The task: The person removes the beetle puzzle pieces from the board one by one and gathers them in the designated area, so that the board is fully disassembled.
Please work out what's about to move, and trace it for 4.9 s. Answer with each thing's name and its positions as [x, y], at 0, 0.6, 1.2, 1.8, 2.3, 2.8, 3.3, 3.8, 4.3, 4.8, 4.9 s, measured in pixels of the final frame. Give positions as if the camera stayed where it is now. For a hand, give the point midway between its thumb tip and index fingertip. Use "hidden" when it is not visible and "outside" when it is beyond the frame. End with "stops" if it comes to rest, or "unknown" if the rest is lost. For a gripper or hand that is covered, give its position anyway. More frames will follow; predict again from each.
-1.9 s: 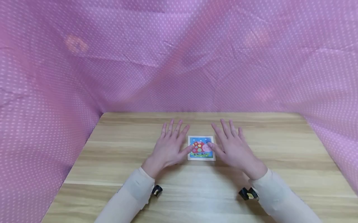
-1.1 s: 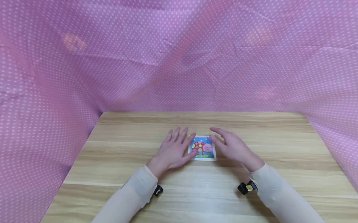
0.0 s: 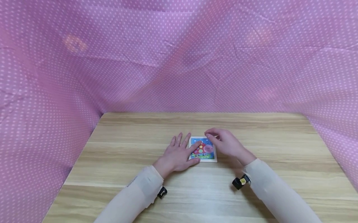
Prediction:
right hand: [203, 134] [198, 133] [194, 138] [191, 138] stops

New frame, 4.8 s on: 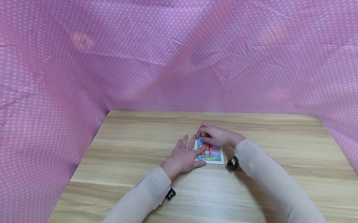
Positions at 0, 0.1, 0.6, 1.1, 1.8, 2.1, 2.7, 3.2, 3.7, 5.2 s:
blue corner puzzle piece with yellow tab: [200, 141] [200, 141] [200, 141] [200, 141] [207, 136] [213, 134] [227, 134] stops
right hand: [196, 139] [196, 139] [196, 139] [197, 139] [204, 133] [210, 130] [223, 129] [225, 129] stops

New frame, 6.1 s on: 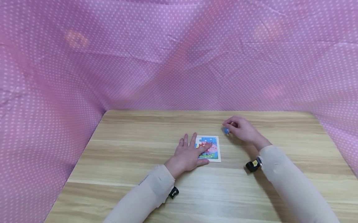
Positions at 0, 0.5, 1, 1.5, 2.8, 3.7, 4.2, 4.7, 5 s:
blue edge puzzle piece with red patch: [205, 140] [205, 140] [205, 140] [205, 140] [205, 139] [205, 138] [205, 138] [211, 136] [216, 134]
right hand: [222, 125] [211, 129] [204, 133] [199, 137] [198, 138] [199, 135] [199, 135] [206, 131] [211, 130]

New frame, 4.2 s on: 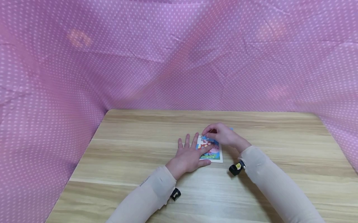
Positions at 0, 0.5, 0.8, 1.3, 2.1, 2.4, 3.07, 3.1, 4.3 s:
blue edge puzzle piece with red patch: [208, 139] [213, 136] [218, 134] [226, 132] [236, 131] stops
right hand: [202, 135] [208, 131] [213, 130] [222, 128] [233, 127] stops

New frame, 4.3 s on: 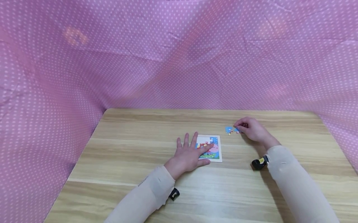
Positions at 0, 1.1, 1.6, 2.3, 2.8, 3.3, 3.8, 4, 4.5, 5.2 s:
right hand: [233, 127] [233, 124] [230, 125] [217, 136] [212, 139] [209, 140] stops

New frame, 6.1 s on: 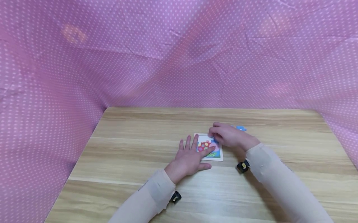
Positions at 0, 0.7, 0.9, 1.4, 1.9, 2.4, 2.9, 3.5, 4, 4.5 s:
blue sky corner puzzle piece: [215, 139] [215, 139] [215, 138] [215, 138] [215, 137] [215, 137] [214, 137] [220, 136] [231, 132] [240, 129]
right hand: [209, 138] [210, 139] [210, 139] [209, 138] [207, 141] [208, 139] [208, 141] [214, 137] [223, 134] [235, 127]

